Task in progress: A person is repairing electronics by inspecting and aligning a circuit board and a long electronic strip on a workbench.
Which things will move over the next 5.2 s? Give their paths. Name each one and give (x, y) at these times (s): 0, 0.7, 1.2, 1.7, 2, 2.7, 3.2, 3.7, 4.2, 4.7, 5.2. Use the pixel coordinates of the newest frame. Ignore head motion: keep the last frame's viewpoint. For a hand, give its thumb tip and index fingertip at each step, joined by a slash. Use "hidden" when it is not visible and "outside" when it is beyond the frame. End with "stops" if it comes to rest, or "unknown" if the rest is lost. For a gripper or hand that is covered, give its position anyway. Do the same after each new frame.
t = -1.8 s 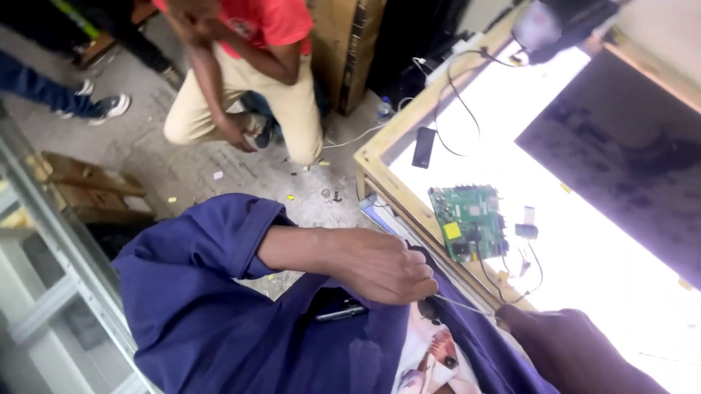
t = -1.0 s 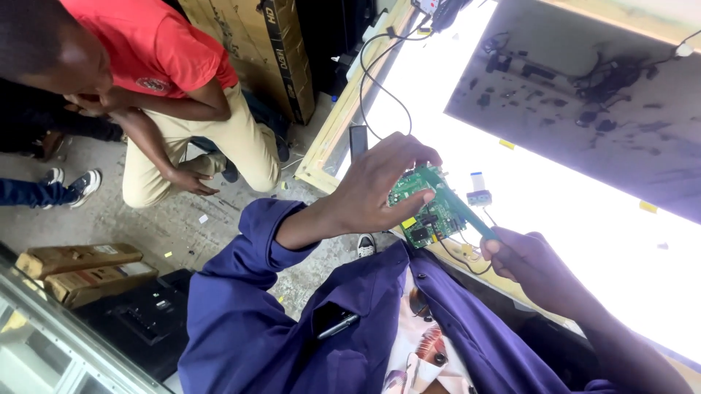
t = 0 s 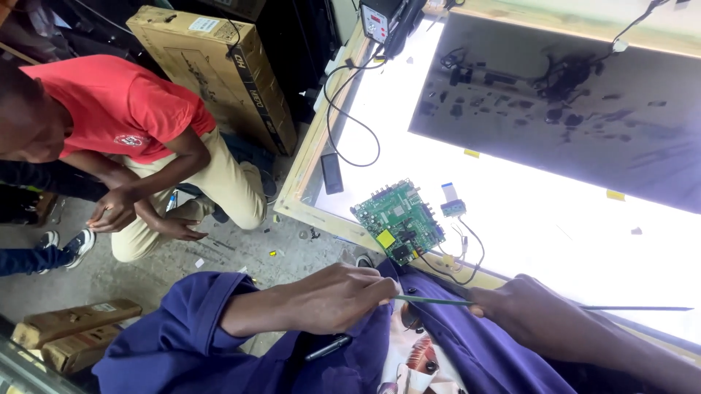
long thin green circuit strip: (526, 305) (462, 239) (494, 289) (491, 296) (441, 253) (401, 253) (400, 249) (404, 244) stops
left hand: (378, 294)/(388, 298) (396, 216)/(382, 179) (393, 272)/(376, 277) (376, 285)/(374, 286) (327, 206)/(344, 214) (347, 206)/(361, 211) (360, 212)/(364, 207) (368, 216)/(373, 202) (343, 203)/(379, 199) (368, 207)/(372, 209) (374, 213)/(376, 208)
right hand: (474, 308)/(486, 322) (459, 243)/(476, 269) (469, 285)/(486, 298) (469, 291)/(486, 300) (445, 258)/(448, 281) (409, 253)/(403, 268) (406, 250)/(401, 265) (411, 244)/(407, 261) (415, 243)/(408, 262) stops

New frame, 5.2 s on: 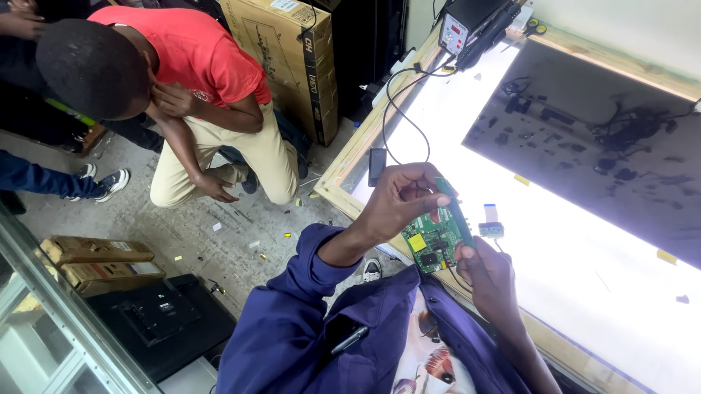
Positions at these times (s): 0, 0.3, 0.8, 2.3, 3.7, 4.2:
left hand: (447, 200)/(450, 196) (450, 204)/(456, 191) (433, 185)/(453, 188) (459, 209)/(458, 196) (385, 196)/(381, 195) (355, 192)/(364, 194)

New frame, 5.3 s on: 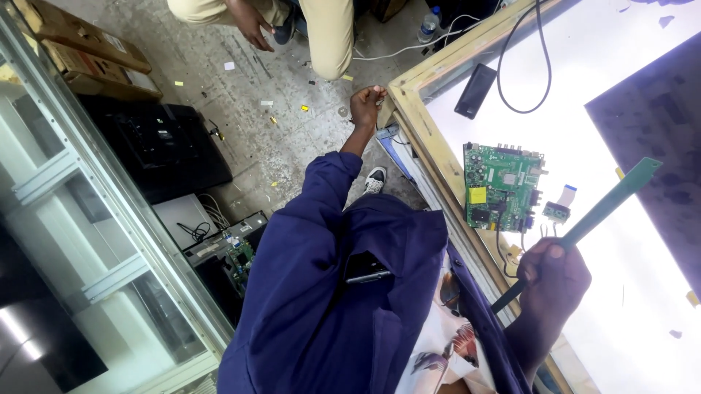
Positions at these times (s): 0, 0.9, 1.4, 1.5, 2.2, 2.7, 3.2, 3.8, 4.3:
long thin green circuit strip: (570, 239) (556, 248) (554, 243) (549, 240) (498, 213) (502, 212) (504, 213) (542, 217) (601, 297)
left hand: (378, 85)/(383, 88) (394, 95)/(392, 84) (375, 100)/(383, 101) (371, 91)/(373, 98) (538, 163)/(547, 153) (547, 136)/(516, 171) (541, 167)/(551, 170) (552, 77)/(603, 141) (596, 260)/(613, 233)
right hand: (562, 240)/(529, 256) (539, 255)/(513, 262) (537, 249)/(511, 255) (533, 245)/(509, 253) (498, 224)/(473, 232) (503, 223)/(474, 231) (504, 224)/(478, 229) (535, 262)/(535, 253) (591, 312)/(616, 313)

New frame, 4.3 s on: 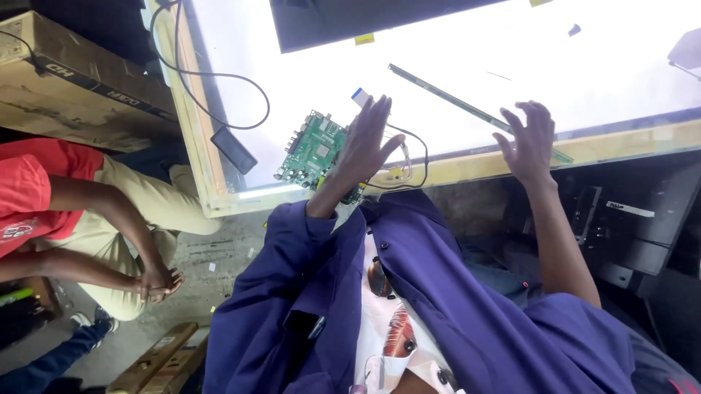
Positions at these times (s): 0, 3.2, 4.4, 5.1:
long thin green circuit strip: (480, 114) (422, 32) (333, 171) (271, 198)
left hand: (406, 135)/(392, 100) (164, 193)/(173, 113) outside/(260, 361) outside
right hand: (494, 129)/(502, 109) (452, 102)/(456, 101) (340, 199)/(353, 212) (293, 228)/(303, 234)

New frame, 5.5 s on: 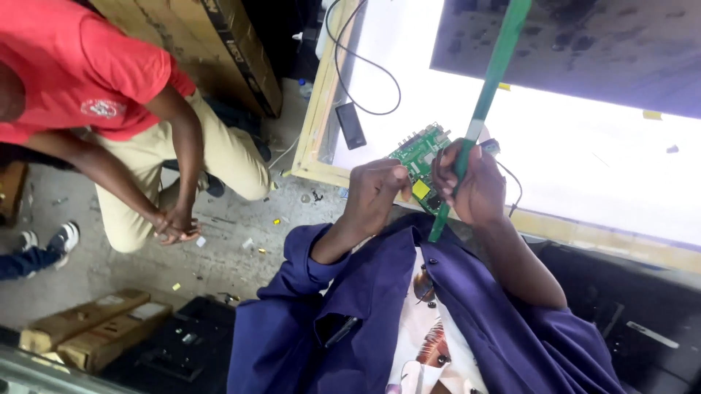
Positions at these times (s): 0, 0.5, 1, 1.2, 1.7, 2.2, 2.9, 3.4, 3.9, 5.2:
long thin green circuit strip: (480, 115) (526, 89) (513, 68) (477, 78) (436, 106) (470, 105) (496, 104) (504, 100) (493, 96) (465, 80)
left hand: (402, 169)/(409, 199) (428, 192)/(450, 187) (402, 178)/(420, 166) (402, 148)/(413, 144) (438, 114)/(446, 127) (482, 135)/(480, 145) (503, 131)/(507, 143) (522, 122)/(526, 131) (516, 91)/(525, 112) (470, 127)/(514, 95)
right hand: (476, 142)/(440, 161) (538, 97)/(505, 91) (495, 115)/(454, 116) (470, 131)/(426, 146) (447, 161)/(418, 170) (463, 134)/(454, 165) (488, 144)/(483, 171) (496, 144)/(483, 165) (511, 147)/(477, 136) (485, 146)/(465, 165)

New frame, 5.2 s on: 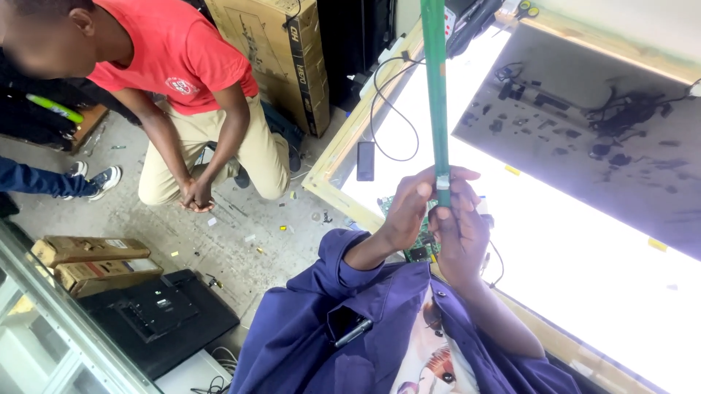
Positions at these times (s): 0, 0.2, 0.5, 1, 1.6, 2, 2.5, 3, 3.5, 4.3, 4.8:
long thin green circuit strip: (440, 148) (427, 145) (416, 141) (407, 132) (370, 137) (370, 139) (352, 142) (350, 139) (349, 134) (362, 137) (353, 140)
left hand: (427, 183)/(476, 171) (425, 171)/(460, 163) (434, 178)/(435, 149) (415, 174)/(427, 136) (383, 166)/(398, 165) (352, 180)/(391, 151) (373, 167)/(379, 161) (358, 157)/(371, 160) (354, 157)/(373, 160) (379, 172)/(376, 144) (344, 161)/(356, 172)
right hand: (446, 206)/(429, 218) (436, 202)/(419, 220) (433, 199)/(418, 203) (431, 189)/(415, 193) (398, 202)/(383, 204) (400, 196)/(382, 197) (381, 204)/(367, 194) (380, 203)/(365, 193) (380, 200)/(367, 199) (394, 197)/(376, 195) (419, 181)/(400, 178)

